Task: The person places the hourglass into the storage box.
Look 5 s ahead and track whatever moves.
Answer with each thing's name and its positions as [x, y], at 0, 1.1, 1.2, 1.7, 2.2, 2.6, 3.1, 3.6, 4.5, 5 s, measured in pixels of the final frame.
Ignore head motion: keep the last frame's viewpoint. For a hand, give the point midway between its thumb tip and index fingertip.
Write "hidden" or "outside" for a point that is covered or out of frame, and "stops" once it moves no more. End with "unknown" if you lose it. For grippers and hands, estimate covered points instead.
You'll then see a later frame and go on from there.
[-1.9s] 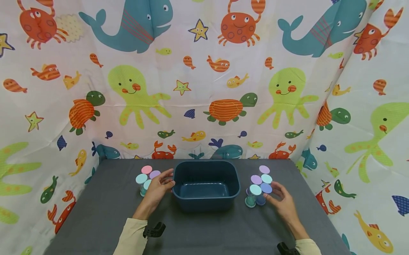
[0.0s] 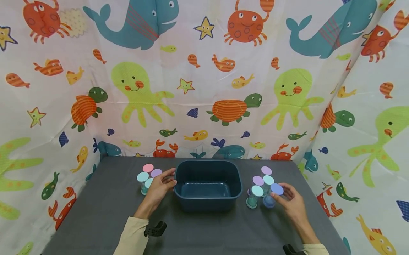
blue hourglass: [273, 196] [274, 181] [272, 180] [258, 170] [240, 167] [226, 167] [209, 167] [201, 171] [190, 173] [189, 176]
right hand: [275, 187] [277, 173] [276, 173] [262, 162] [243, 160] [229, 159] [211, 161] [201, 164] [190, 167] [189, 170]

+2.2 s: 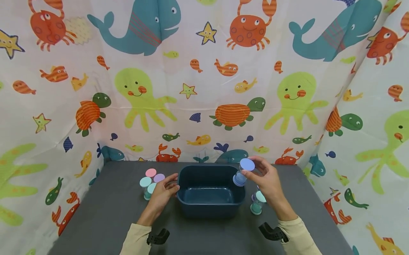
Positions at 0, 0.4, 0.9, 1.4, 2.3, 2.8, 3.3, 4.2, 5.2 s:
blue hourglass: [243, 172] [229, 172] [212, 172] [204, 176] [193, 178] [191, 181] [191, 184] stops
right hand: [247, 164] [232, 163] [214, 165] [204, 168] [193, 171] [192, 175] [193, 178] [193, 178] [210, 170]

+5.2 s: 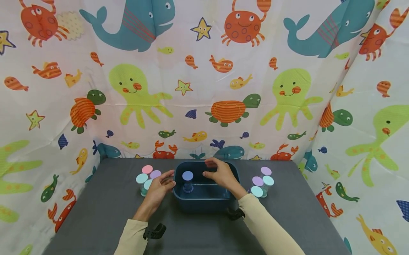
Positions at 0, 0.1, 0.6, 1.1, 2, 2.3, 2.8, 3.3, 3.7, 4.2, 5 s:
right hand: [206, 166] [209, 165] [226, 161] [241, 162] [265, 165] [270, 168] [272, 172] [272, 176] [269, 178] stops

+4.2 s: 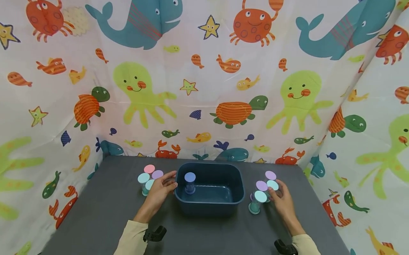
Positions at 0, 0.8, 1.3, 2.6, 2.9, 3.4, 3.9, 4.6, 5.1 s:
mint green hourglass: [270, 191] [270, 192] [270, 192] [281, 185] [279, 181] [266, 172] [245, 166] [215, 169] [207, 174]
right hand: [273, 184] [272, 183] [273, 183] [286, 176] [283, 172] [270, 164] [250, 159] [218, 162] [209, 167]

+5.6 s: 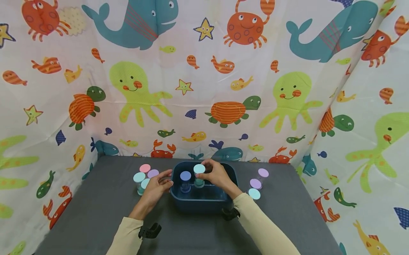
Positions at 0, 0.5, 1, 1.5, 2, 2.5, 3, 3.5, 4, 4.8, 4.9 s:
right hand: [200, 170] [200, 174] [199, 176] [199, 177] [201, 174] [208, 168] [216, 169] [232, 168] [251, 167] [268, 168] [270, 168]

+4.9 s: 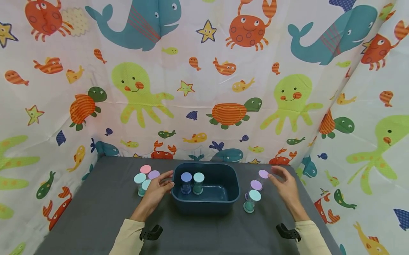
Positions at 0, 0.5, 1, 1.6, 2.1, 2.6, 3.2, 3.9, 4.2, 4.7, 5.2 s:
purple hourglass: [261, 180] [261, 180] [261, 180] [262, 180] [262, 180] [263, 179] [269, 168] [262, 161] [256, 160] [242, 158] [228, 164]
right hand: [271, 170] [271, 172] [267, 172] [264, 172] [264, 172] [265, 172] [272, 161] [266, 153] [259, 152] [245, 151] [230, 157]

